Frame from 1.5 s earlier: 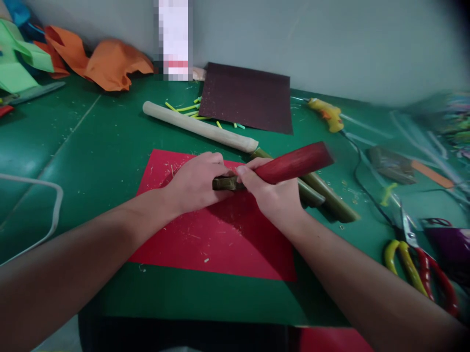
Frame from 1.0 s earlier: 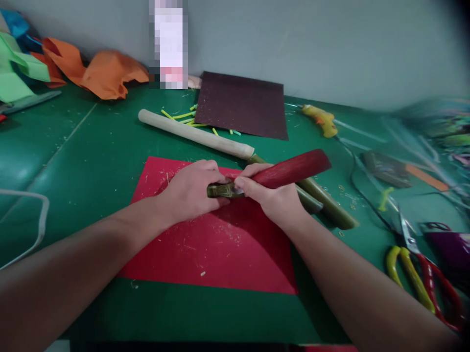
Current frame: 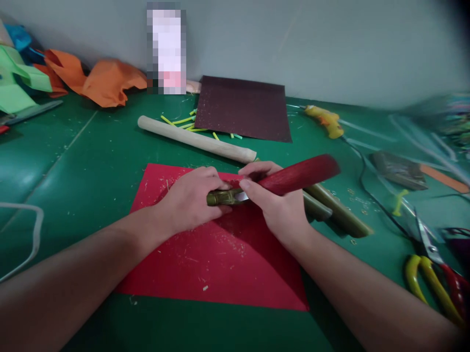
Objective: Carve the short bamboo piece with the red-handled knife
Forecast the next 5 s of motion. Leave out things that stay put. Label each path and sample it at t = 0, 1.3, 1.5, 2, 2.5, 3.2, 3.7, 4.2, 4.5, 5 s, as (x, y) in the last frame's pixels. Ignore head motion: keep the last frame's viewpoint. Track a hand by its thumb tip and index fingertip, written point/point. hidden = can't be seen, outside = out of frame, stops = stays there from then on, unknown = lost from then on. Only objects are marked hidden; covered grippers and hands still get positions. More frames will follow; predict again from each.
red-handled carving knife: (286, 180) (308, 196) (295, 189) (301, 170) (303, 173) (298, 180) (294, 176) stops
left hand: (227, 205)/(226, 196) (231, 205)/(227, 198) (230, 205)/(226, 199) (221, 204)/(230, 192) (221, 201)/(233, 187) (225, 204)/(232, 192) (231, 202)/(233, 194) (233, 204)/(235, 196) stops
right hand: (241, 183)/(244, 176) (244, 183)/(249, 198) (243, 180)/(247, 194) (257, 166)/(259, 179) (259, 169)/(260, 182) (252, 178)/(255, 190) (249, 174)/(252, 186) (248, 177)/(254, 190) stops

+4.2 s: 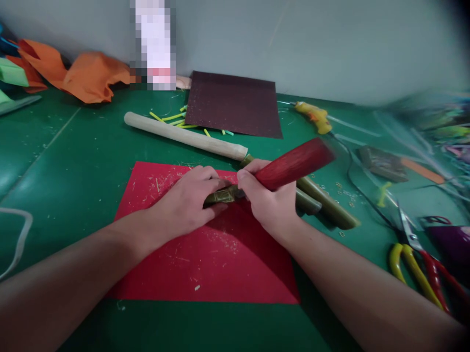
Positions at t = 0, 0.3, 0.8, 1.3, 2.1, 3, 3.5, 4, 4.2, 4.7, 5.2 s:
red-handled carving knife: (283, 169) (285, 170) (284, 171) (283, 171) (287, 175) (286, 178) (287, 177) (287, 177) (285, 176) (289, 176) (296, 189)

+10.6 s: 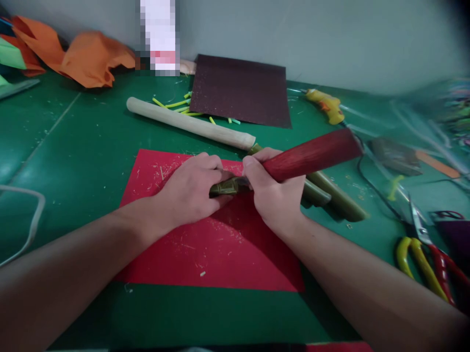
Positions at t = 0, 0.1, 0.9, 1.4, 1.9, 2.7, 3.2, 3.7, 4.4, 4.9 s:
right hand: (245, 158)/(250, 175) (244, 159)/(249, 176) (246, 163)/(251, 181) (247, 163)/(252, 181) (249, 165)/(252, 182) (245, 168)/(251, 185) (245, 166)/(249, 182) (248, 160)/(250, 177) stops

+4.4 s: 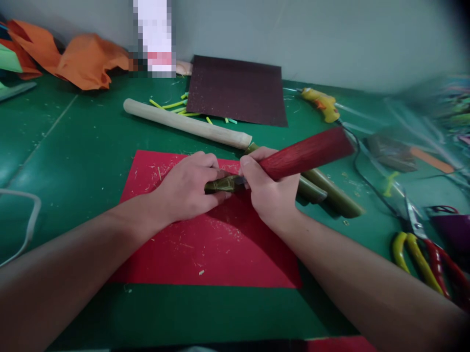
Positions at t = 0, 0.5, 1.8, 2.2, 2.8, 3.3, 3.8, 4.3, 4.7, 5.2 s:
red-handled carving knife: (293, 158) (295, 158) (287, 159) (292, 158) (294, 159) (293, 160) (290, 159) (295, 158) (292, 158) (280, 162)

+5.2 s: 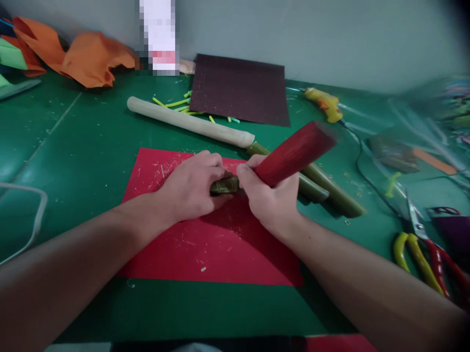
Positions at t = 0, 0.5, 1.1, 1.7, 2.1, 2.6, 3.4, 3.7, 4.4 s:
red-handled carving knife: (283, 161) (295, 158) (298, 157) (297, 157) (293, 156) (293, 158) stops

